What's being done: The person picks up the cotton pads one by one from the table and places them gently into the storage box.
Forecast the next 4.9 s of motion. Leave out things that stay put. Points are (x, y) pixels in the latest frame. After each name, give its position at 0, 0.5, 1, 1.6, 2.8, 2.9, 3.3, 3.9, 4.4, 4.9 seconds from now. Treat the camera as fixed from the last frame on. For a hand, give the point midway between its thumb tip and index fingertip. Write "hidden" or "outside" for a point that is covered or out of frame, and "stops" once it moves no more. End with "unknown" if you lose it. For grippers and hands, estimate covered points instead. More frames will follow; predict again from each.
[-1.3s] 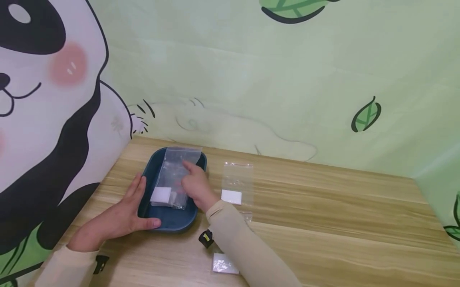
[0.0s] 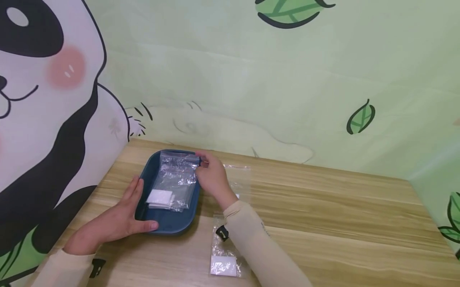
clear zip bag with white cotton pad: (239, 183) (239, 183) (237, 185) (245, 187) (241, 182) (239, 180) (228, 177) (190, 174) (169, 173) (172, 182)
right hand: (198, 159) (242, 171) (244, 185) (250, 182) (243, 173) (242, 171) (233, 168) (199, 163) (181, 166) (178, 175)

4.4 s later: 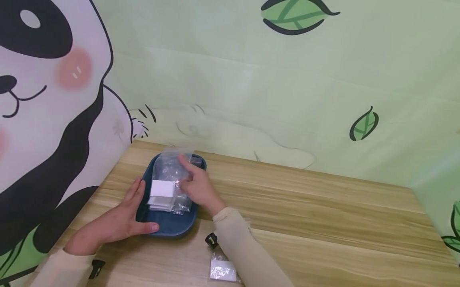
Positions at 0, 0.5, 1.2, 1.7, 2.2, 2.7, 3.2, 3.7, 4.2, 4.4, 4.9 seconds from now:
clear zip bag with white cotton pad: (171, 175) (174, 184) stops
clear zip bag with white cotton pad: (224, 257) (224, 257) (224, 257) (224, 257) (224, 257) (235, 246) (239, 238) (238, 236) (235, 230) (232, 234) (236, 227)
right hand: (183, 168) (180, 177) (179, 176) (210, 184) (244, 219) (245, 224) (244, 214) (240, 205) (232, 209) (231, 221) (232, 219)

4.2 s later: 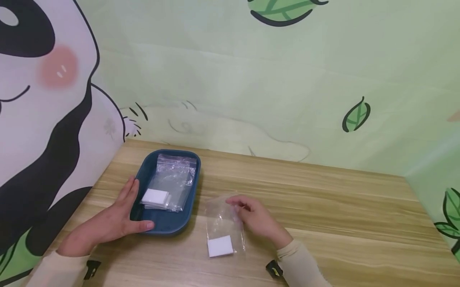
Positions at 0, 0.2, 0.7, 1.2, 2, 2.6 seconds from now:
clear zip bag with white cotton pad: (224, 227) (221, 231) (225, 225) (231, 203) (195, 173) (166, 182)
right hand: (227, 205) (226, 216) (227, 215) (234, 197) (202, 172) (170, 178)

